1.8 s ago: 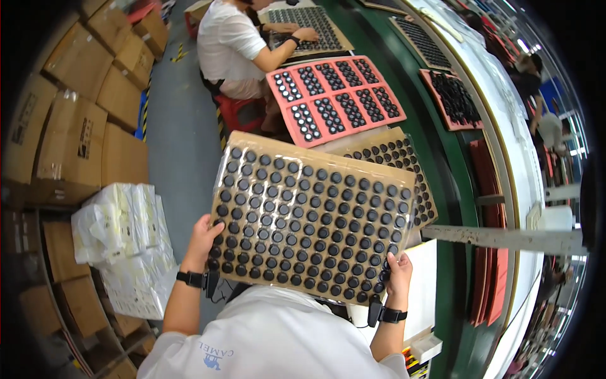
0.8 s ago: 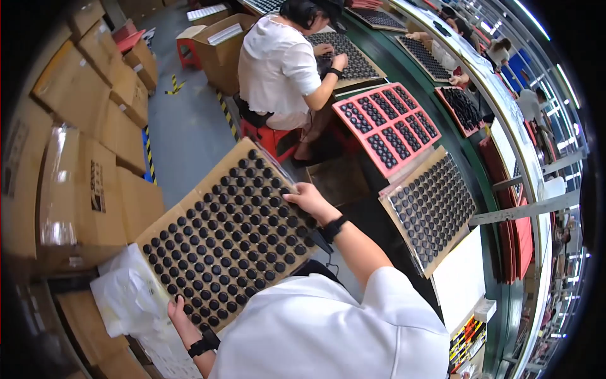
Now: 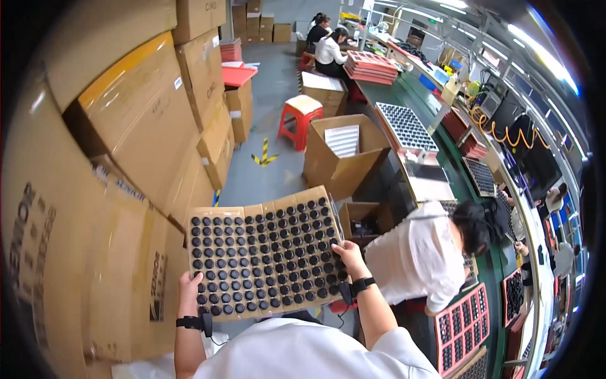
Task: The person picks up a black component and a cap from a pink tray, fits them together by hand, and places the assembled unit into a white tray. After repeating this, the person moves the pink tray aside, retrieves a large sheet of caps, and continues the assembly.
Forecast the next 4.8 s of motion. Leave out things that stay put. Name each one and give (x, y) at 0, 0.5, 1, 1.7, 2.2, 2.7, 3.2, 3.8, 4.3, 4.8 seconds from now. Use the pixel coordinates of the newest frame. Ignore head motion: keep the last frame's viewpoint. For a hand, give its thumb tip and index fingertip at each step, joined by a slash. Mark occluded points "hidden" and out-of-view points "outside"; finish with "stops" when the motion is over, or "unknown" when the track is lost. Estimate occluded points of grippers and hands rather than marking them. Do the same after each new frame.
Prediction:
cardboard sheet of black caps: (265, 256) (283, 149) (293, 101) (310, 79) (323, 72) (342, 78) (371, 91) (378, 96) (378, 100) (378, 101)
left hand: (202, 273)/(202, 270) (232, 152)/(233, 152) (257, 99)/(257, 100) (285, 73)/(285, 74) (304, 68)/(304, 69) (329, 73)/(329, 74) (356, 78)/(356, 79) (366, 86)/(366, 87) (366, 90)/(365, 90) (364, 90)/(363, 92)
right hand: (334, 244)/(333, 246) (334, 153)/(334, 156) (330, 109)/(330, 111) (336, 92)/(336, 93) (341, 84)/(341, 84) (357, 91)/(357, 92) (380, 104)/(379, 104) (385, 108)/(384, 108) (385, 112)/(385, 114) (387, 113)/(387, 117)

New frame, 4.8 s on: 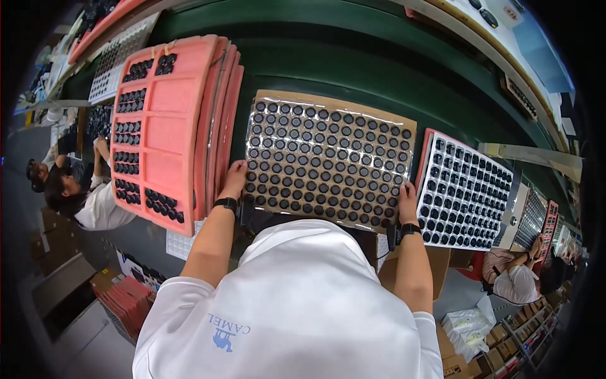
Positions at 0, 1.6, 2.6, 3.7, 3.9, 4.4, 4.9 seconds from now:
left hand: (246, 163)/(247, 163) (273, 206)/(284, 191) (287, 212)/(298, 202) outside unknown
right hand: (403, 186)/(403, 183) (387, 236)/(390, 219) (377, 226)/(383, 219) (408, 190)/(398, 176) (417, 197)/(409, 185) (415, 211)/(410, 201) (411, 208)/(406, 199)

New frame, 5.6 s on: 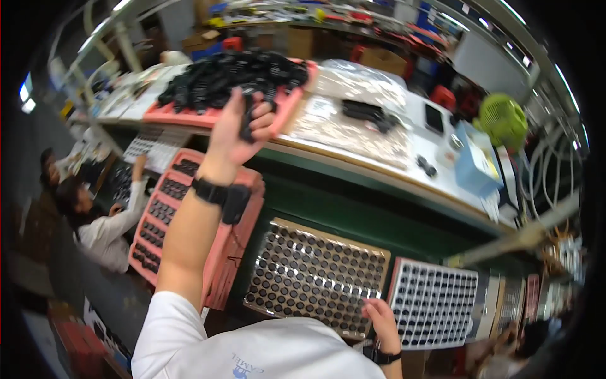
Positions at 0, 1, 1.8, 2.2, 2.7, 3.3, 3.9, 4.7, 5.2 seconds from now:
stack of black oval components: (248, 116) (218, 363) outside outside (191, 373) (214, 327) (251, 345) (264, 324) (260, 327)
red plastic stool: hidden (250, 358) (250, 358) (256, 371) (258, 350) (274, 328) stops
left hand: (239, 92)/(255, 101) (222, 370)/(219, 366) outside unknown
right hand: (367, 306)/(364, 302) outside (299, 363)/(297, 361) (263, 362)/(266, 361) (271, 334)/(274, 329) (273, 330)/(275, 322) (270, 353)/(268, 348) (269, 329)/(271, 323) (263, 333)/(268, 324)

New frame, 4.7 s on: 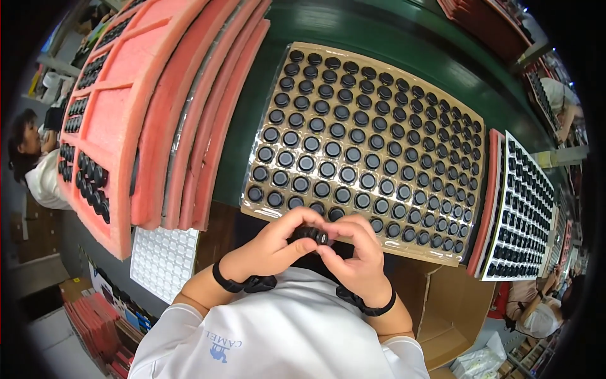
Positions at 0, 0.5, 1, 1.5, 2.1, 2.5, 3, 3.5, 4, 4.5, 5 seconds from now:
stack of black oval components: (309, 236) (302, 245) (306, 257) (304, 264) (304, 263) (307, 238) (324, 232) (320, 248) (311, 262) (303, 266) (301, 267)
left hand: (317, 244)/(323, 228) (293, 228)/(320, 242) (298, 241)/(321, 255) (296, 247)/(322, 260) (294, 243)/(320, 258) (283, 212)/(314, 219) (306, 231)/(308, 206) (299, 260)/(307, 228) (304, 276)/(311, 240) (297, 273)/(303, 254) (300, 280)/(306, 255)
right hand: (322, 248)/(328, 229) (308, 262)/(326, 231) (304, 269)/(307, 265) (310, 271)/(311, 268) (307, 287)/(309, 291) (311, 273)/(326, 271) (331, 257)/(345, 242) (343, 260)/(346, 253) (328, 274)/(336, 252) (319, 282)/(328, 259) (316, 278)/(327, 256)

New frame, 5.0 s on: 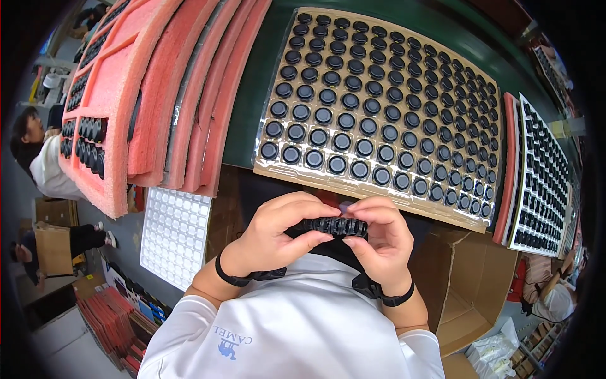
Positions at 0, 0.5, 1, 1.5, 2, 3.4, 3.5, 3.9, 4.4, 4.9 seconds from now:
stack of black oval components: (328, 226) (322, 222) (315, 206) (305, 207) (301, 201) (307, 205) (310, 208) (306, 203) (309, 207) (257, 203)
black oval component with logo: hidden hidden (338, 208) (337, 205) (331, 209) (334, 218) (337, 218) (332, 215) (337, 217) (298, 198)
left hand: (326, 242)/(333, 211) (328, 238)/(332, 210) (319, 209)/(323, 203) (291, 174)/(319, 203) (324, 227)/(312, 197) (340, 231)/(318, 206) (342, 236)/(320, 210) (339, 235)/(318, 201) (338, 241)/(319, 206) (289, 216)/(272, 204)
right hand: (345, 239)/(357, 211) (339, 239)/(345, 216) (338, 219)/(339, 195) (355, 200)/(330, 190) (346, 207)/(328, 197) (345, 216)/(327, 207) (350, 215)/(331, 207) (345, 216)/(328, 206) (350, 211)/(329, 205) (301, 201)/(298, 190)

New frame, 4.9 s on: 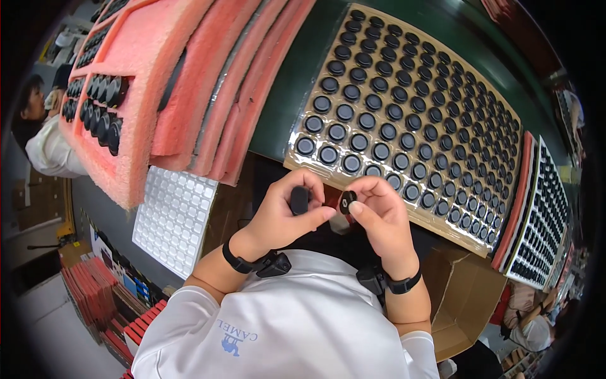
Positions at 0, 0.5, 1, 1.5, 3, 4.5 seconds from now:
stack of black oval components: (299, 200) (257, 188) (281, 191) (309, 203) (327, 230) (260, 193)
black oval component with logo: (347, 202) (301, 147) (321, 192) (390, 207) (366, 229) (305, 143)
round black cap: (305, 146) (303, 145) (318, 196) (345, 213) (354, 226) (302, 144)
left hand: (332, 218)/(316, 204) (287, 195)/(276, 189) (309, 204)/(315, 178) (344, 222)/(353, 199) (353, 242)/(358, 211) (289, 199)/(274, 189)
right hand: (352, 206)/(348, 193) (308, 155)/(306, 140) (319, 207)/(326, 182) (412, 195)/(382, 192) (401, 215)/(377, 207) (307, 153)/(312, 138)

